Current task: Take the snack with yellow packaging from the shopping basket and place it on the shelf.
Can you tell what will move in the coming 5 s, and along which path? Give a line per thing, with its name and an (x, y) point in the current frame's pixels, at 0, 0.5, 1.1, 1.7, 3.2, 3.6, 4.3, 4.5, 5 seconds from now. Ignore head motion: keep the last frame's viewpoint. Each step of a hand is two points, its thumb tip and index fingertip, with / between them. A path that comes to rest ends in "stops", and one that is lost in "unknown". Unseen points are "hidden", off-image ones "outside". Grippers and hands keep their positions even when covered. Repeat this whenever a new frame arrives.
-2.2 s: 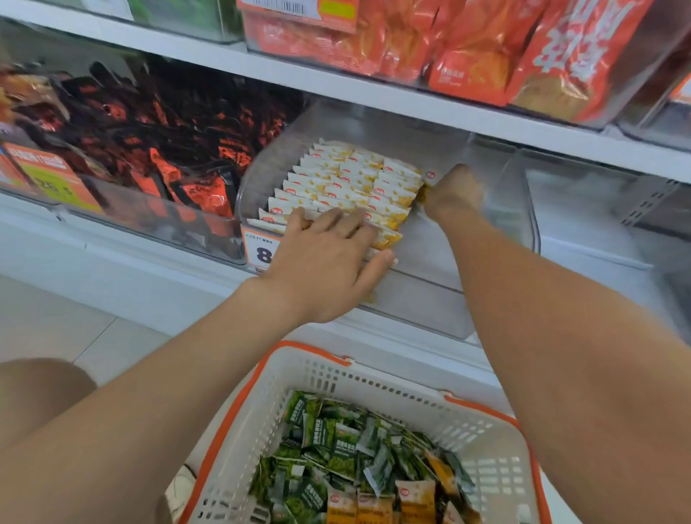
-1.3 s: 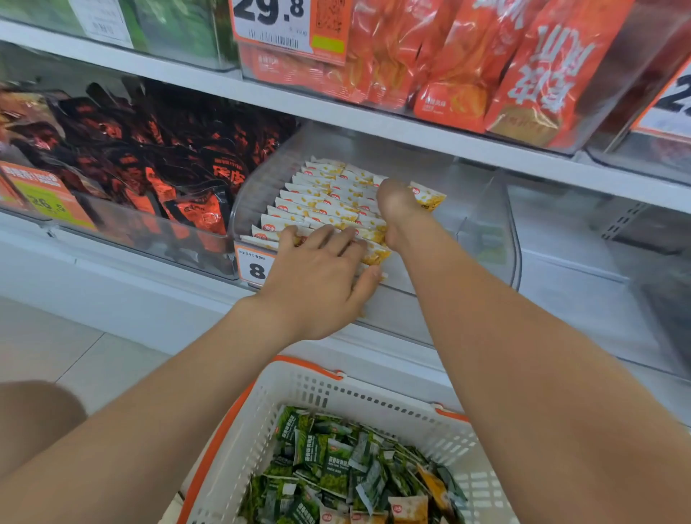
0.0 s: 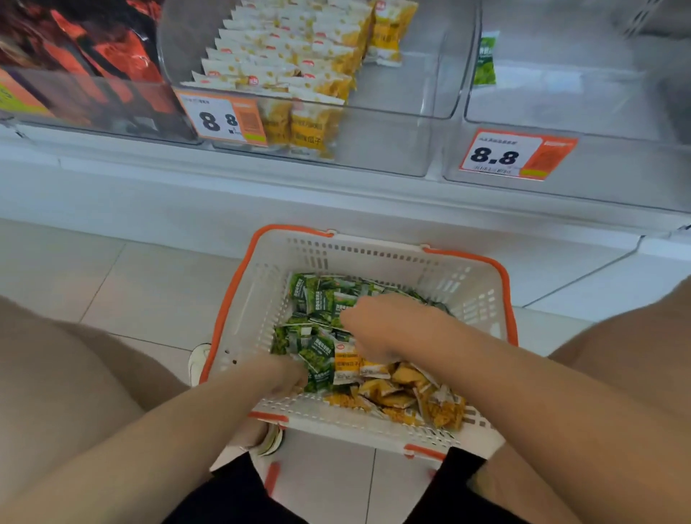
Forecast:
yellow and white snack packet: (294, 366) (314, 346) (344, 212) (383, 51) (371, 23) (384, 23) stops
yellow and white snack packet: (408, 341) (408, 341) (408, 341) (408, 341) (408, 341) (408, 341) (393, 328) (365, 277) (364, 174)
left hand: (274, 388)/(291, 383) (303, 325)/(310, 329) (342, 230)/(339, 198) (317, 121)/(311, 85) (303, 134)/(294, 97) (343, 305)/(325, 309) (348, 304)/(330, 305) (367, 294)/(348, 265) (360, 197)/(342, 166)
right hand: (367, 328)/(362, 333) (371, 303)/(354, 304) (341, 218)/(339, 223) (378, 63)/(394, 55) (372, 36)/(356, 27) (378, 278)/(375, 285) (405, 311)/(414, 318) (376, 262)/(392, 275) (351, 185)/(356, 178)

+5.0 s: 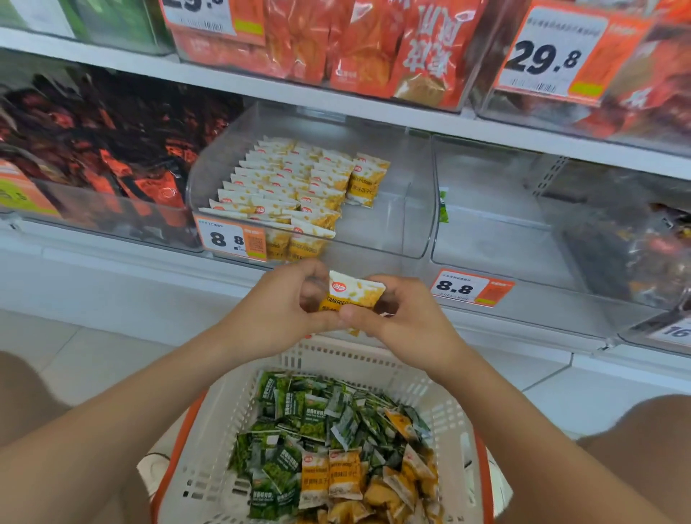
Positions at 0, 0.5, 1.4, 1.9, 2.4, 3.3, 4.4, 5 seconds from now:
yellow and white snack packet: (351, 296) (368, 191) (356, 184) (363, 183) stops
yellow and white snack packet: (401, 423) (401, 423) (401, 423) (401, 423) (383, 408) (347, 376) (348, 275) (368, 212)
left hand: (350, 319)/(335, 291) (296, 264)/(310, 221) (298, 264)/(311, 224) (344, 383)/(338, 385) (344, 414)/(332, 416) (337, 382)/(327, 360) (339, 292)/(343, 286) (333, 243)/(331, 224)
right hand: (343, 310)/(347, 303) (372, 203)/(380, 188) (358, 199)/(367, 199) (381, 352)/(377, 346) (403, 418)/(399, 412) (369, 367)/(344, 365) (352, 291)/(348, 281) (362, 225)/(372, 211)

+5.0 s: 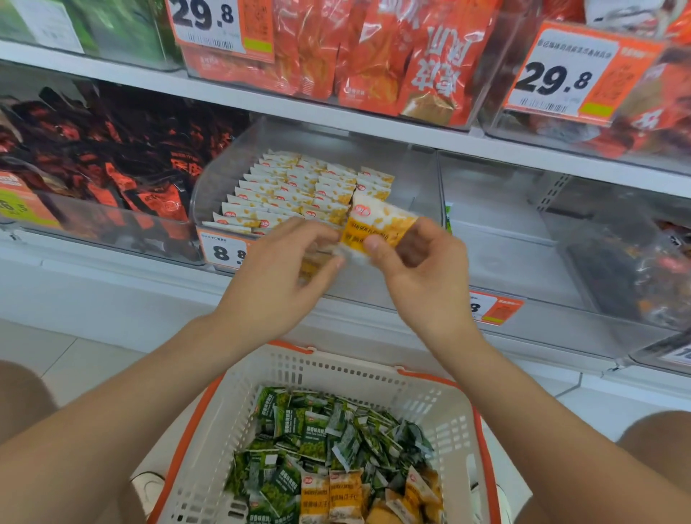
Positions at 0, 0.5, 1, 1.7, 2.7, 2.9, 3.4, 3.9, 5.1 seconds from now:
yellow and white snack packet: (375, 228) (362, 213) (353, 212) (367, 208) stops
yellow and white snack packet: (421, 487) (421, 487) (421, 487) (421, 487) (371, 442) (357, 389) (353, 307) (364, 265) (356, 214)
left hand: (339, 259)/(337, 241) (310, 275)/(321, 230) (309, 277)/(318, 236) (343, 418)/(335, 421) (349, 431)/(339, 420) (355, 423)/(356, 375) (352, 314)/(355, 306) (356, 273)/(350, 260) (326, 273)/(318, 242)
right hand: (369, 242)/(379, 228) (380, 213)/(387, 198) (372, 210)/(375, 203) (383, 402)/(368, 395) (383, 453)/(374, 426) (361, 407)/(352, 388) (363, 307)/(357, 300) (368, 274)/(367, 266) (367, 219)/(374, 210)

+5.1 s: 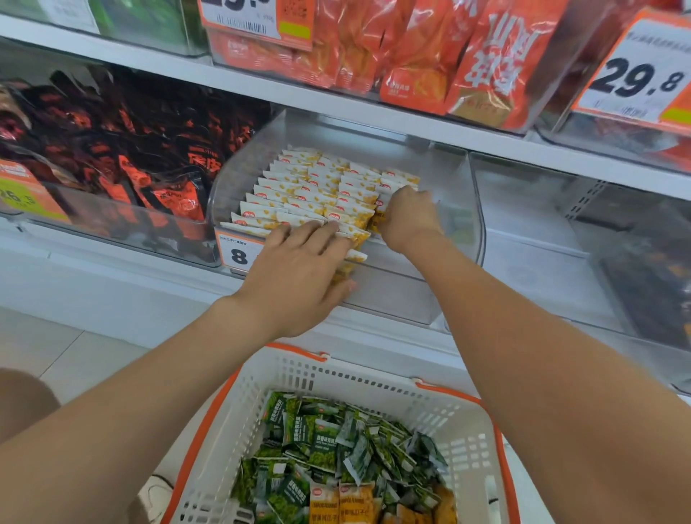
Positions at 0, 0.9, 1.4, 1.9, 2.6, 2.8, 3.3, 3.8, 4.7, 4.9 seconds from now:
yellow and white snack packet: (356, 503) (356, 503) (352, 514) (356, 469) (393, 336) (393, 317) (393, 220) (381, 224) (391, 238) (391, 238)
left hand: (351, 283)/(341, 247) (351, 486)/(326, 485) (336, 466)/(322, 463) (333, 442)/(320, 452) (381, 352)/(392, 333) (383, 330)/(379, 314) (359, 264)/(352, 240) (354, 272)/(343, 247) (351, 433)/(342, 433) (332, 497)/(323, 500)
right hand: (390, 223)/(398, 214) (401, 477)/(387, 476) outside/(349, 507) (366, 487)/(368, 438) (397, 331)/(391, 324) (390, 323)/(394, 303) (396, 229)/(404, 207) (394, 233)/(401, 206) (379, 422)/(368, 402) (403, 506)/(395, 480)

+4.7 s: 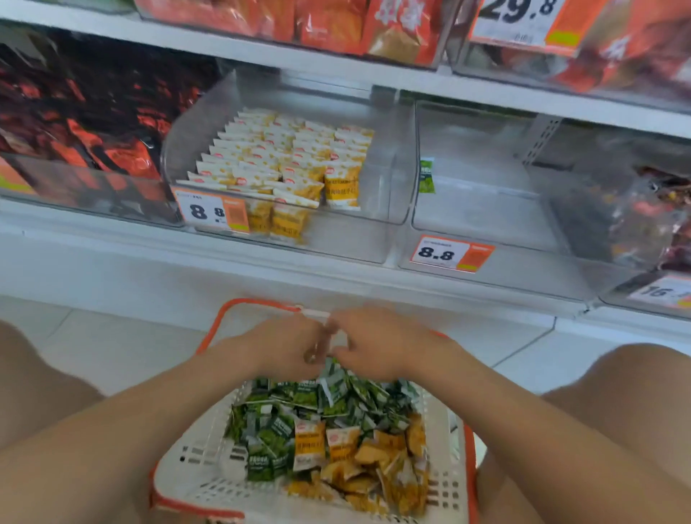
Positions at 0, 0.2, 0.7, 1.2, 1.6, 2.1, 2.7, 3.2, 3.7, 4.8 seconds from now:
yellow and white snack packet: (310, 444) (310, 444) (312, 452) (330, 409) (345, 306) (357, 249) (375, 152) (341, 196) (330, 185) (345, 188)
left hand: (316, 361)/(306, 361) (308, 422)/(299, 423) (304, 441)/(312, 419) (328, 408)/(324, 404) (340, 330)/(346, 298) (342, 268)/(351, 236) (322, 187)/(317, 182) (307, 193)/(305, 182) (309, 192)/(305, 186) (335, 428)/(314, 437)
right hand: (334, 345)/(327, 332) (364, 416)/(360, 399) (359, 387)/(348, 381) (369, 365)/(357, 364) (347, 301)/(351, 306) (362, 236)/(370, 219) (365, 164)/(382, 140) (352, 200)/(349, 178) (342, 187)/(357, 147) (377, 396)/(363, 392)

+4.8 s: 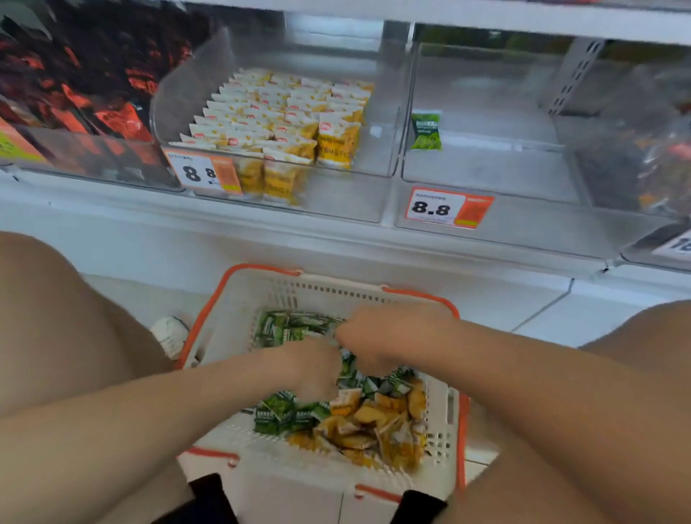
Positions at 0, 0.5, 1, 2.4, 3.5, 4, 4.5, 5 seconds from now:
yellow and white snack packet: hidden hidden (352, 333) (330, 121) (330, 150) stops
yellow and white snack packet: hidden hidden hidden hidden hidden hidden (330, 421) (335, 287)

